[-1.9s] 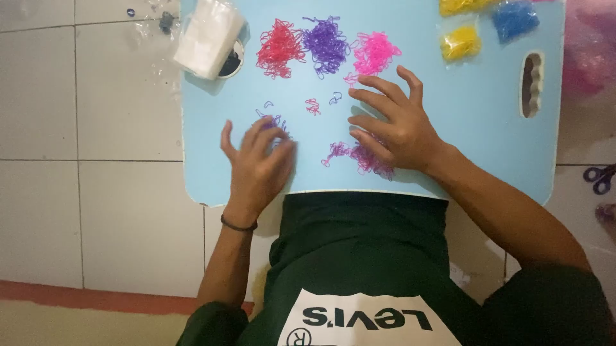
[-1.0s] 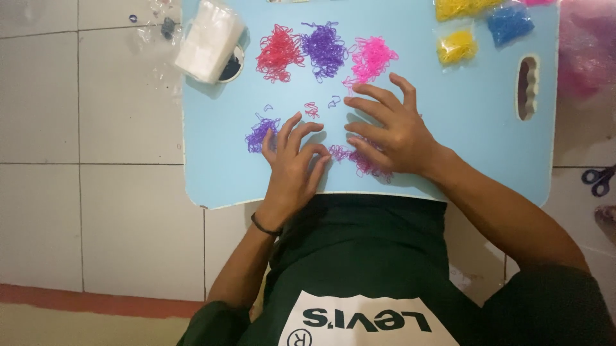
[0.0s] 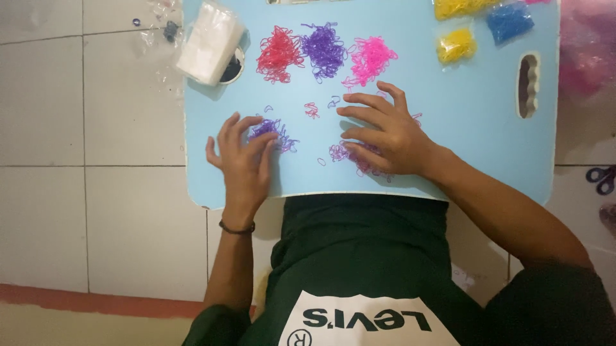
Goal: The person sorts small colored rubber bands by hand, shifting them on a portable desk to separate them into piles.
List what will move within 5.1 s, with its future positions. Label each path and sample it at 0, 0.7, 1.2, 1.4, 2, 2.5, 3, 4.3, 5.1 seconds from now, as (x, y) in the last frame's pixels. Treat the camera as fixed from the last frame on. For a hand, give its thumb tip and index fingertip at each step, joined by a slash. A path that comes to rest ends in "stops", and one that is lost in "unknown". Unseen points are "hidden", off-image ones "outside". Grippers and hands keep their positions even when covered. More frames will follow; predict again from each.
small bunch of purple rubber bands: (271, 135) (272, 135) (274, 138) (259, 138) (279, 134) (259, 135) stops
left hand: (275, 140)/(280, 138) (284, 144)/(281, 145) (286, 140)/(284, 136) (323, 147)/(323, 141) (279, 130)/(279, 123) (319, 118)/(323, 101) (311, 116)/(321, 103) (324, 79)/(332, 75) (359, 145)/(370, 136)
right hand: (343, 145)/(341, 140) (345, 141)/(342, 139) (346, 141)/(346, 138) (339, 151)/(336, 136) (385, 73)/(384, 52) (382, 87)/(381, 65) (381, 86)/(380, 69) (381, 81)/(380, 78) (399, 150)/(394, 122)

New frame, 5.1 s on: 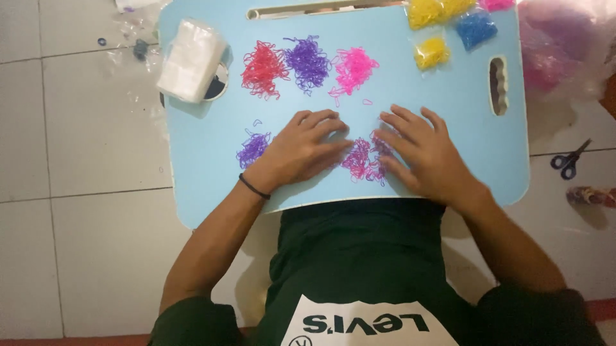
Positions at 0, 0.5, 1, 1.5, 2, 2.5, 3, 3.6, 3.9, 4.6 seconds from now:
small bunch of purple rubber bands: (253, 151) (253, 151) (253, 151) (253, 151) (253, 151) (253, 151) (263, 149) (274, 147) (279, 146) (262, 152)
left hand: (340, 154)/(350, 145) (337, 152)/(344, 143) (334, 149)/(340, 139) (336, 144)/(343, 136) (331, 146)/(344, 138) (304, 154)/(317, 132) (303, 113)/(312, 108) (295, 121)/(311, 118) (276, 127)/(278, 117) (279, 167)/(248, 122)
right hand: (379, 157)/(372, 131) (368, 168)/(363, 144) (355, 151)/(353, 130) (355, 163)/(351, 144) (366, 150)/(366, 136) (432, 138)/(431, 128) (425, 134)/(423, 129) (427, 135)/(424, 130) stops

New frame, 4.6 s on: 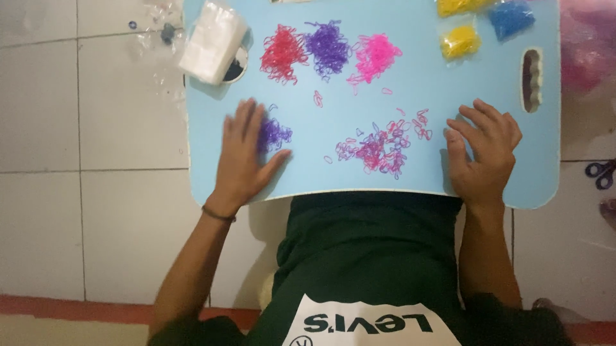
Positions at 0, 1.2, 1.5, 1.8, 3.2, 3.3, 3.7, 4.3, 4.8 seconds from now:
small bunch of purple rubber bands: (273, 135) (297, 137) (297, 137) (309, 125) hidden hidden hidden hidden hidden
mixed pile of pink and purple rubber bands: (378, 150) (378, 150) (378, 150) (378, 150) (378, 150) (378, 150) (376, 148) (341, 159) (341, 159)
left hand: (290, 152)/(261, 104) (272, 94)/(291, 87) (266, 119)/(272, 95) (312, 142)/(301, 106) outside (327, 17)/outside (372, 97)/(387, 87) (333, 55)/(347, 33) (386, 160)/(419, 100)
right hand: (450, 131)/(447, 123) (453, 128)/(449, 123) (450, 131)/(449, 126) (453, 129)/(451, 122) (434, 143)/(438, 117) (424, 149)/(442, 108) (396, 143)/(407, 100) (399, 79)/(391, 62) (408, 160)/(418, 54)

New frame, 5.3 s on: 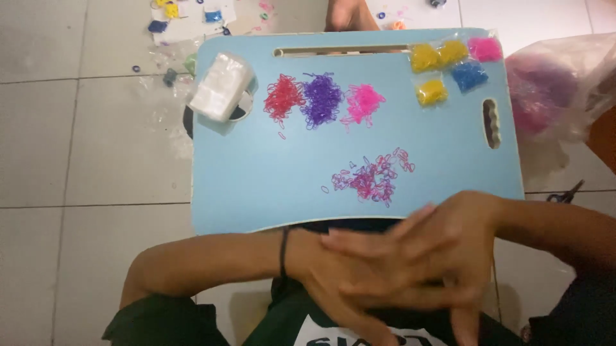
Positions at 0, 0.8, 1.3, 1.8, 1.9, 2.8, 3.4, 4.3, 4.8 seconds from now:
left hand: (400, 331)/(469, 293) (448, 202)/(434, 126) (433, 196)/(429, 148) (412, 162)/(409, 146) (413, 153)/(410, 151) (414, 156)/(430, 136) (401, 207)/(435, 165) (421, 257)/(458, 187) (427, 228)/(440, 180)
right hand: (402, 250)/(348, 187) (383, 186)/(342, 167) (408, 150)/(372, 110) (330, 211)/(340, 138) (317, 197)/(342, 136) (340, 200)/(373, 178) (364, 206)/(380, 196) (482, 216)/(410, 219) (481, 190)/(385, 206)

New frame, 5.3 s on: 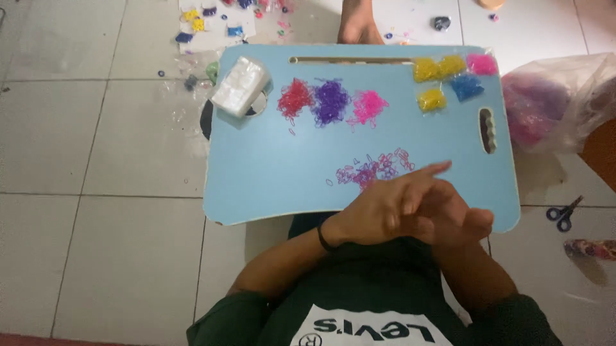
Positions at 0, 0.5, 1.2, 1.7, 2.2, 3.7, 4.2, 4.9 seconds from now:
left hand: (429, 235)/(444, 166) (416, 206)/(431, 176) (305, 151)/(293, 114) (296, 148)/(301, 123) (357, 151)/(370, 135) (338, 173)/(347, 153) (311, 133)/(314, 118) (302, 115)/(301, 90)
right hand: (486, 215)/(402, 211) (450, 214)/(376, 187) (431, 159)/(442, 126) (434, 150)/(459, 168) (389, 199)/(400, 158) (408, 172)/(404, 156) (405, 174)/(403, 160) (403, 178)/(402, 160)

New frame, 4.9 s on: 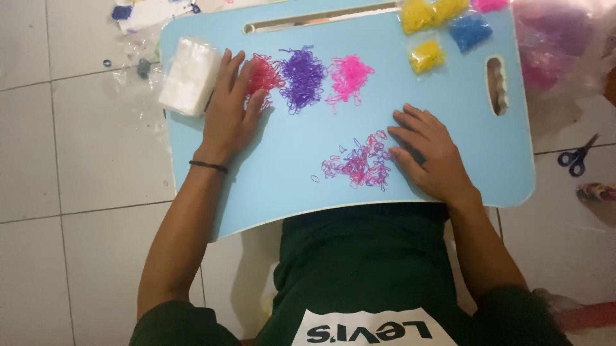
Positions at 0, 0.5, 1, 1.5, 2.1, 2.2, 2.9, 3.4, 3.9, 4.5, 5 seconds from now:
left hand: (263, 93)/(255, 61) (265, 94)/(259, 63) (284, 110)/(289, 88) (338, 134)/(352, 130) (334, 134)/(343, 133) (333, 132)/(344, 130) (317, 115)/(328, 111) (322, 120)/(329, 123) (317, 119)/(336, 96) (323, 122)/(338, 122) (326, 134)/(343, 138)
right hand: (391, 152)/(388, 131) (376, 165)/(371, 145) (394, 159)/(391, 127) (385, 163)/(385, 126) (364, 147)/(363, 138) (366, 143)/(364, 136) (355, 143)/(350, 119) (348, 146)/(341, 112) (354, 139)/(351, 111) (393, 125)/(377, 134) (364, 150)/(354, 145)

